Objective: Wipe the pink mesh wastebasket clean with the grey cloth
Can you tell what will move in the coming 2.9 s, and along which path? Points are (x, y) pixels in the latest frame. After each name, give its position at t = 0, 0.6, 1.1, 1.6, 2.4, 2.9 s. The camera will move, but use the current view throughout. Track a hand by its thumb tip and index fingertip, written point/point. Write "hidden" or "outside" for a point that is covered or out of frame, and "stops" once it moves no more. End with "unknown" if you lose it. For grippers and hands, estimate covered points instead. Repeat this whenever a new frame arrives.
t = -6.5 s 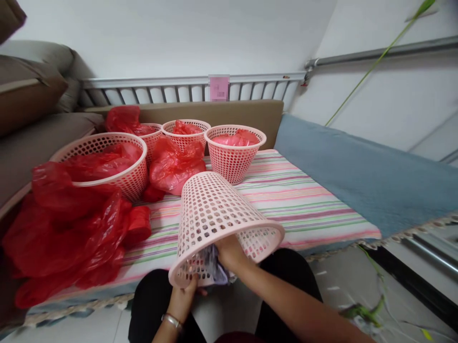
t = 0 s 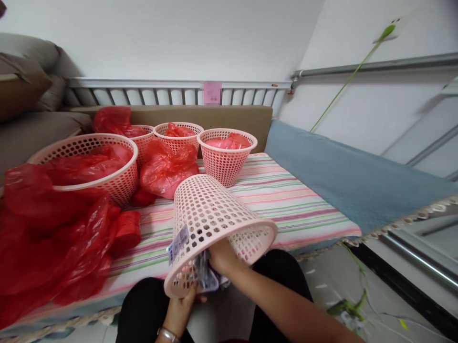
grey cloth: (206, 270) (212, 273) (209, 267) (206, 261) (204, 254) (203, 249)
left hand: (196, 278)/(192, 267) (194, 281)/(190, 279) (196, 272)/(195, 265) (195, 273)/(191, 263) (196, 274)/(195, 268) (195, 274)/(189, 264)
right hand: (206, 247)/(199, 238) (219, 259)/(207, 242) unknown

